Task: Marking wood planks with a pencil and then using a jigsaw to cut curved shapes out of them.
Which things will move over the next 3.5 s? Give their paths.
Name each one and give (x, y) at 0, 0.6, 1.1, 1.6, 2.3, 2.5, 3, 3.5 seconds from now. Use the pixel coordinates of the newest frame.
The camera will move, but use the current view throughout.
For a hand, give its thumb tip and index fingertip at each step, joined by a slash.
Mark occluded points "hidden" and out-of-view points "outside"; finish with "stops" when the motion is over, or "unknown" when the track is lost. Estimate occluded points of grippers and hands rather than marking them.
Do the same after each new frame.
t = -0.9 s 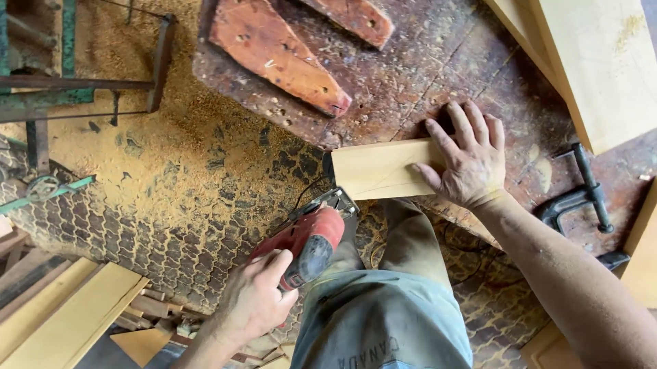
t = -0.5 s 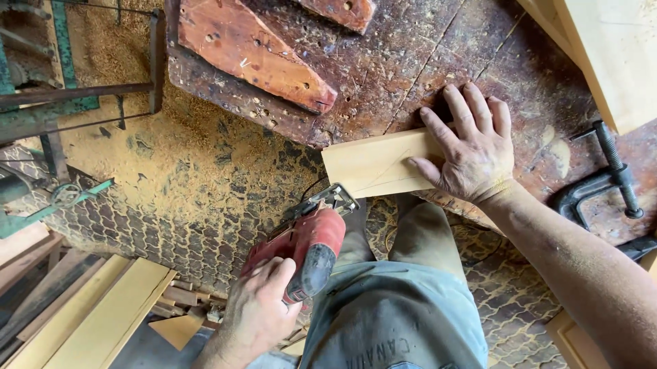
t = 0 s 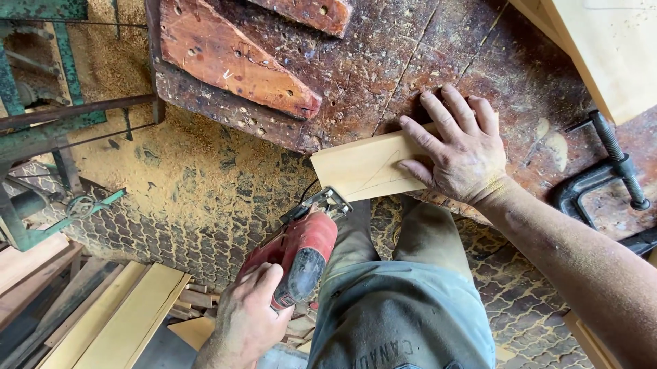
red and black jigsaw: (298, 254) (301, 248) (300, 245) stops
short pale plank with pencil marks: (400, 163) (406, 153) (405, 150) (406, 149) (409, 152) stops
left hand: (290, 298)/(279, 279) (296, 292)/(281, 276) (296, 288)/(283, 274) stops
right hand: (399, 164)/(404, 117) (399, 166)/(408, 115) (414, 189)/(400, 120) (418, 190)/(398, 121) (417, 194)/(398, 123) stops

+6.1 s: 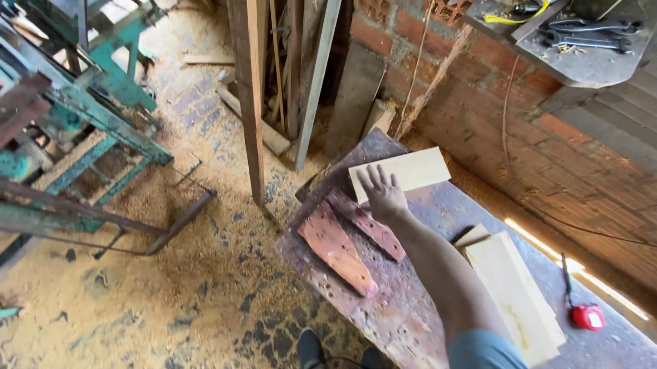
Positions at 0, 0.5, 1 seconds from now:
pale rectangular wood plank: (400, 174) (418, 224) (442, 331)
right hand: (368, 205)/(364, 168) (389, 274)/(378, 256) (405, 326)/(450, 308)

